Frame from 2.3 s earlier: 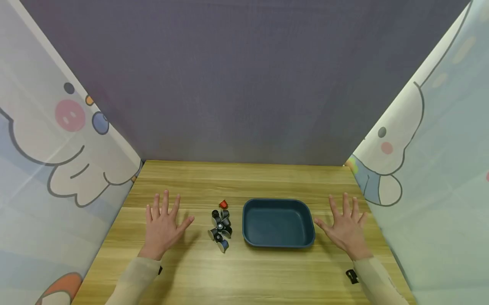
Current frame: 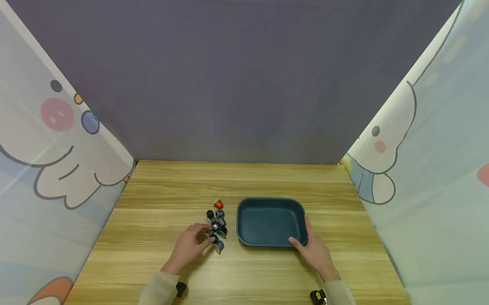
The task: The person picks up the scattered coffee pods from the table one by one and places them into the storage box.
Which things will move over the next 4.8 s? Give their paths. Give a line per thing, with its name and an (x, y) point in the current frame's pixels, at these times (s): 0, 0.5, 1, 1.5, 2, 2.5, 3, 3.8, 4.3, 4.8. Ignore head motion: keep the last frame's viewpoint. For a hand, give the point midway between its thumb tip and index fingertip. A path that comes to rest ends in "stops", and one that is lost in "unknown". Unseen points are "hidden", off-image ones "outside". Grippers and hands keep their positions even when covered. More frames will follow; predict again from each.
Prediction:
blue coffee pod: (219, 247) (228, 251) (228, 250) (222, 248) (222, 249) (221, 249) (220, 249) (220, 246) (220, 237) (225, 226)
left hand: (209, 238) (218, 250) (225, 251) (225, 256) (223, 255) (222, 255) (222, 255) (221, 253) (221, 241) (225, 231)

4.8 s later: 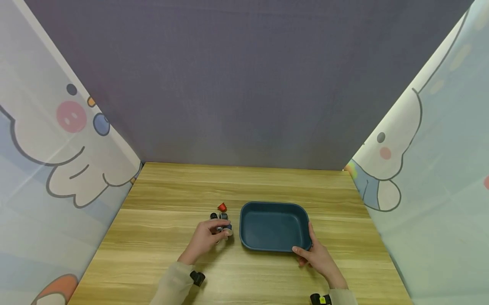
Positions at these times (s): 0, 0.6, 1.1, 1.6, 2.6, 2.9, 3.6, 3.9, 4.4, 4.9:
blue coffee pod: (228, 229) (234, 221) (244, 214) (258, 209) (280, 211) (283, 210) (287, 213) (287, 217) (286, 221) (287, 226)
left hand: (228, 233) (235, 224) (246, 217) (260, 211) (283, 214) (286, 214) (291, 217) (290, 221) (291, 226) (291, 230)

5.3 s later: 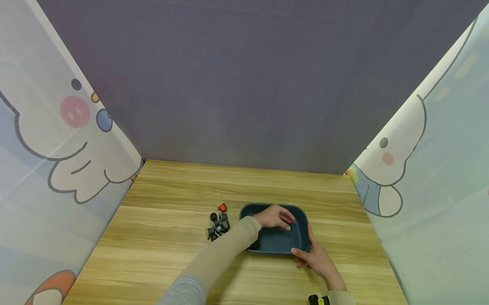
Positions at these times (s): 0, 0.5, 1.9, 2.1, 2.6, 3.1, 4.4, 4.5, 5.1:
left hand: (295, 229) (300, 221) (246, 208) (235, 211) (216, 221) (208, 232) (207, 235) (207, 235) (206, 230)

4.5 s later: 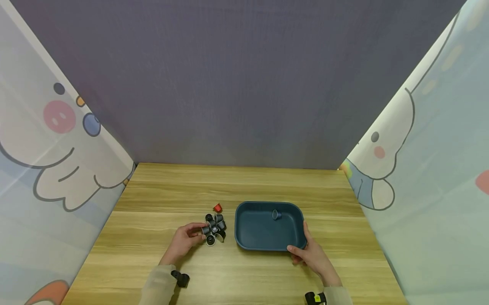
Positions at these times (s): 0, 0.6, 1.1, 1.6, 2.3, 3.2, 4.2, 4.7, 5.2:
gray coffee pod: (206, 230) (204, 226) (209, 218) (217, 211) (227, 206) (244, 201) (262, 199) (270, 200) (276, 204)
left hand: (203, 237) (201, 232) (206, 222) (214, 215) (225, 209) (243, 205) (262, 203) (271, 203) (278, 207)

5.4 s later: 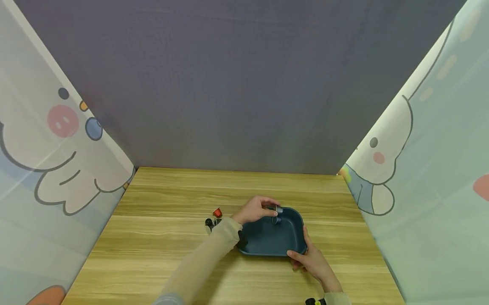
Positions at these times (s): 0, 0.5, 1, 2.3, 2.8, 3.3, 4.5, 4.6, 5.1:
gray coffee pod: (279, 210) (281, 216) (284, 223) (282, 232) (280, 236) (273, 248) stops
left hand: (281, 213) (283, 220) (286, 226) (287, 238) (287, 236) (288, 232) (280, 219) (279, 219) (270, 217)

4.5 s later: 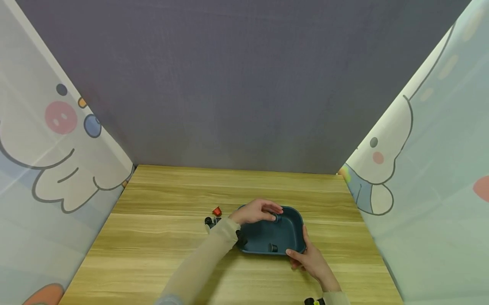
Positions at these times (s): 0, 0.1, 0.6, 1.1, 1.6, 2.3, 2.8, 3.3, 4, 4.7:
left hand: (280, 218) (279, 218) (270, 216) (261, 218) (248, 219) (225, 224) (214, 230) (209, 237) (207, 248) (209, 251)

